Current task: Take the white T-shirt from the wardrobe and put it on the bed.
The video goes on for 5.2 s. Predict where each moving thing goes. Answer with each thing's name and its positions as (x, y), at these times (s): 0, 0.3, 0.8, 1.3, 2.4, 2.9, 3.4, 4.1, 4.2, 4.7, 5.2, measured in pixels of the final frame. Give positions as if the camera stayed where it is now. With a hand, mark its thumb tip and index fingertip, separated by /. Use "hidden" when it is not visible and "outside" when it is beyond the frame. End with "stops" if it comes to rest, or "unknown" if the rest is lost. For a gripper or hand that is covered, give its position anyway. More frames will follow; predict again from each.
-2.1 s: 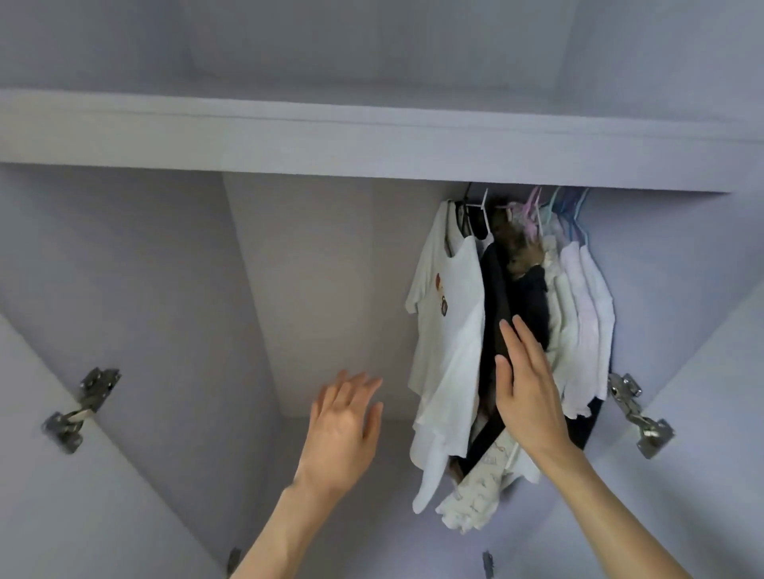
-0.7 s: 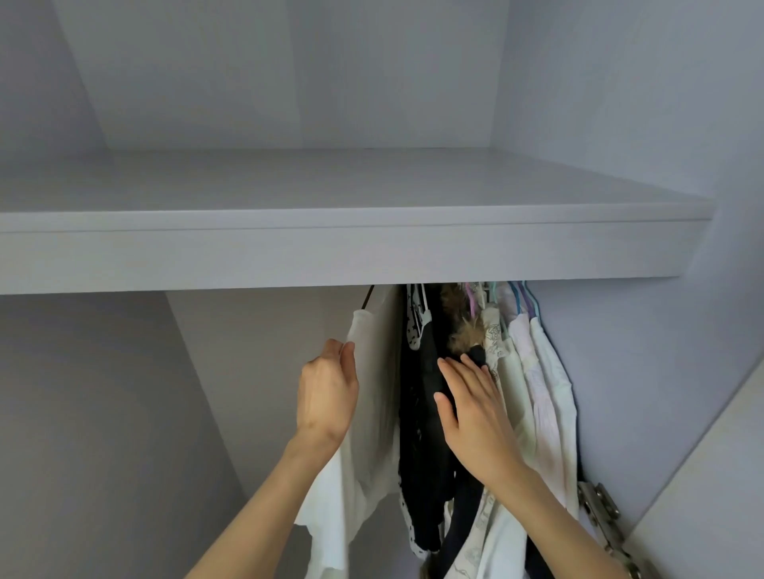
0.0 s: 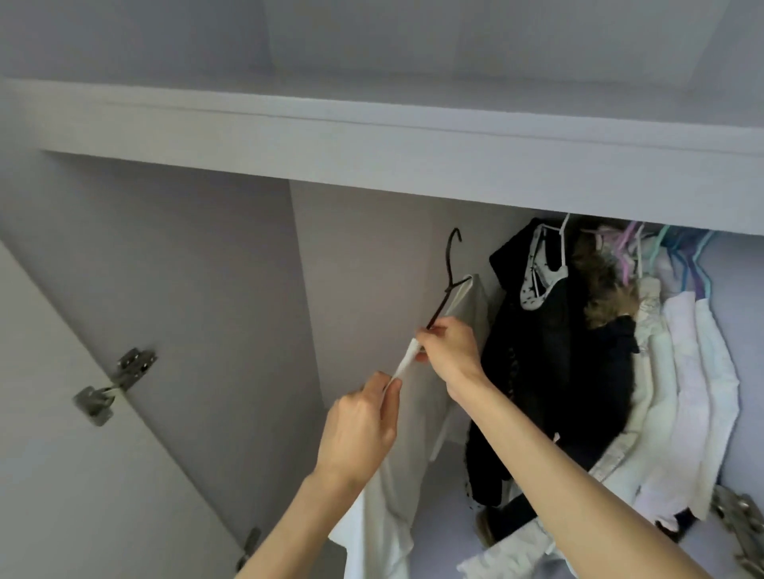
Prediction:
white T-shirt with bear print: (406, 448) (379, 510) (382, 485) (290, 565) hidden hidden hidden hidden hidden hidden hidden
left hand: (395, 379)/(385, 399) (372, 428)/(368, 453) (250, 426)/(250, 399) (191, 531)/(189, 544) unknown
right hand: (418, 333)/(415, 338) (394, 383)/(389, 388) (374, 405)/(373, 409) (332, 464)/(323, 460) unknown

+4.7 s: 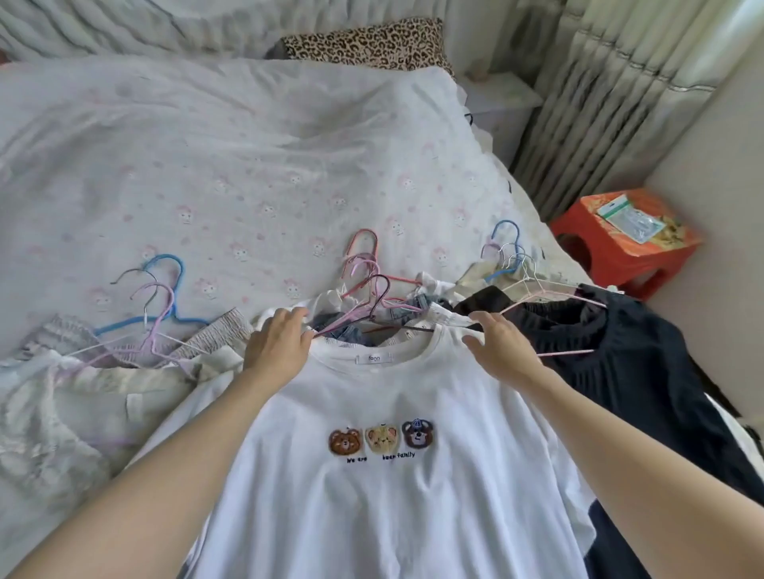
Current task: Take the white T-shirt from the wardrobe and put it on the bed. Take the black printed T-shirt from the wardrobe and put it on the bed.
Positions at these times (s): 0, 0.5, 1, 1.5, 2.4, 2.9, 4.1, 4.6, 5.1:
white T-shirt with bear print: (382, 478) (419, 548) stops
left hand: (308, 327)/(304, 311) (458, 501)/(450, 456) unknown
right hand: (466, 335)/(472, 312) (652, 548)/(672, 481) unknown

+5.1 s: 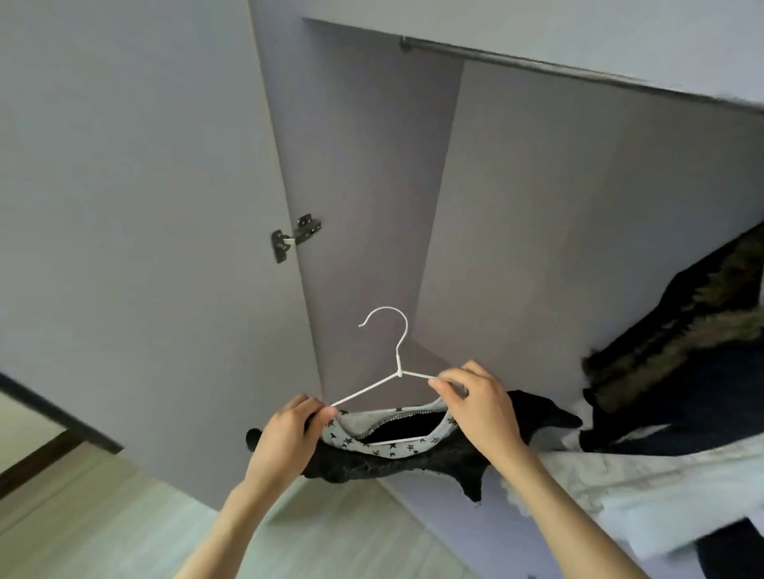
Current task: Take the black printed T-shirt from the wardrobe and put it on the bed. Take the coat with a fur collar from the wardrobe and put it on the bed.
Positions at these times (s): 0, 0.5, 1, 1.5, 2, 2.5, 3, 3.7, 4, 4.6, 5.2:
black printed T-shirt: (400, 463) outside outside hidden hidden hidden hidden hidden hidden hidden hidden
left hand: (332, 404)/(329, 419) outside outside unknown
right hand: (430, 378)/(436, 385) (230, 520)/(261, 517) outside unknown

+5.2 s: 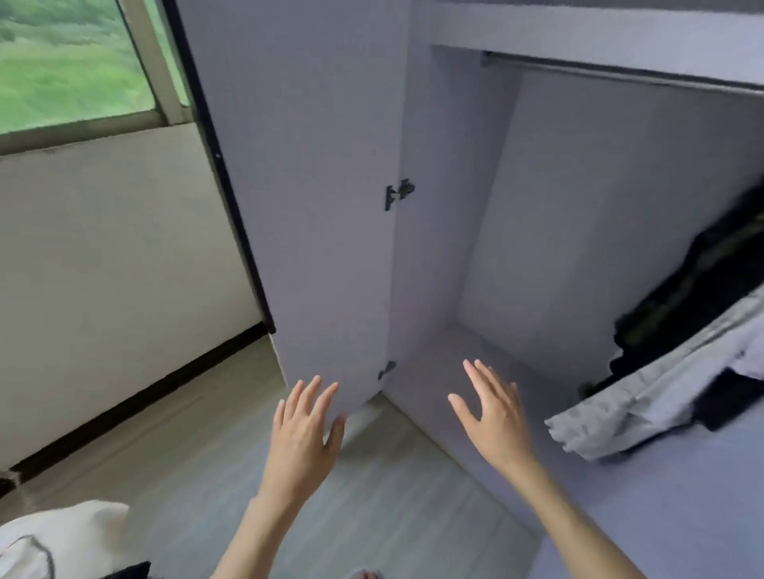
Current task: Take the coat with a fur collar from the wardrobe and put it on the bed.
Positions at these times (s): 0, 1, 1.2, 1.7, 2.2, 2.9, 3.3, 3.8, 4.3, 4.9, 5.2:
black coat with fur collar: (692, 293) (692, 293) (692, 293) (721, 297) (680, 279) (627, 274) (584, 296) (557, 291) (505, 277) (401, 342) (319, 450)
left hand: (340, 416)/(335, 395) (629, 288)/(637, 277) (703, 262)/(704, 256) outside (731, 217)/(714, 222) (635, 231)/(629, 233) (607, 245)/(586, 257) (534, 199)/(525, 201) (483, 210)/(470, 223) (357, 308)/(349, 335) (240, 461)/(242, 494)
right hand: (447, 392)/(464, 360) outside outside outside outside (683, 180)/(669, 196) (621, 231)/(616, 233) (632, 222)/(621, 220) (562, 212)/(554, 212) (413, 274)/(412, 282) (292, 357)/(306, 359)

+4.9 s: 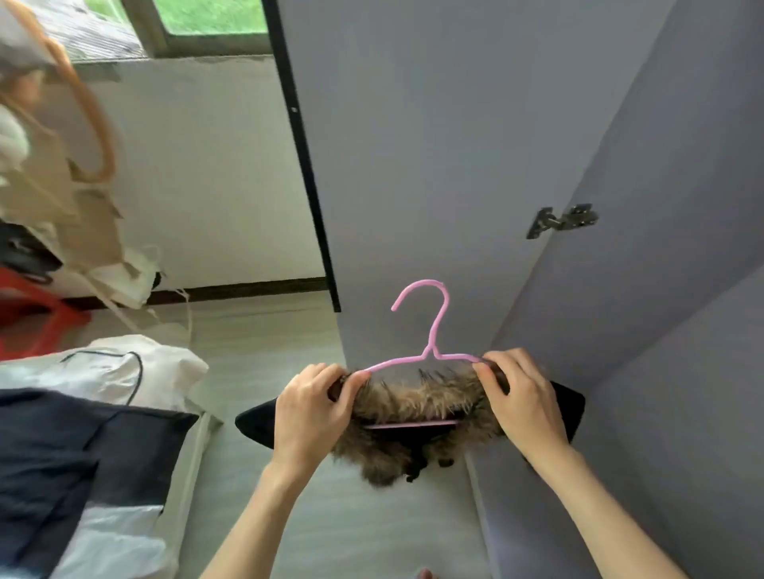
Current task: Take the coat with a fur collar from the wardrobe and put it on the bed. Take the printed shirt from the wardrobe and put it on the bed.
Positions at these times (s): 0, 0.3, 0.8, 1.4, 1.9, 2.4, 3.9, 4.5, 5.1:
black coat with fur collar: (412, 436) (284, 484) (67, 543) outside outside outside (47, 431) stops
left hand: (362, 372)/(344, 392) (122, 475)/(127, 496) outside outside outside outside (112, 360)/(145, 349) (386, 401)/(411, 386) (593, 537)/(629, 523)
right hand: (479, 363)/(483, 366) (254, 387)/(289, 387) outside outside outside outside (194, 383)/(239, 358) (470, 526)/(518, 553) outside

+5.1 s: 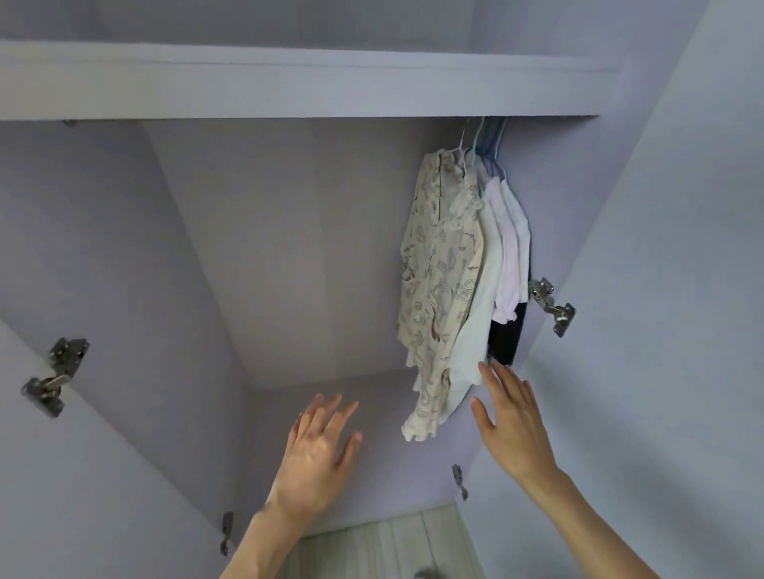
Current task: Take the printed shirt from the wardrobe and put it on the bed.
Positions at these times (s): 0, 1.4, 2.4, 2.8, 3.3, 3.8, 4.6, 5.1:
cream printed shirt: (439, 275) (439, 278) (432, 335) (438, 356) (323, 466) outside hidden hidden
left hand: (362, 433)/(354, 406) (443, 204)/(437, 218) (413, 290)/(407, 311) (358, 316)/(343, 302) (246, 456)/(246, 477) outside unknown
right hand: (472, 396)/(480, 367) (502, 242)/(498, 228) (421, 252)/(432, 265) (414, 297)/(416, 310) (337, 371)/(337, 370) (210, 564)/(214, 570) unknown

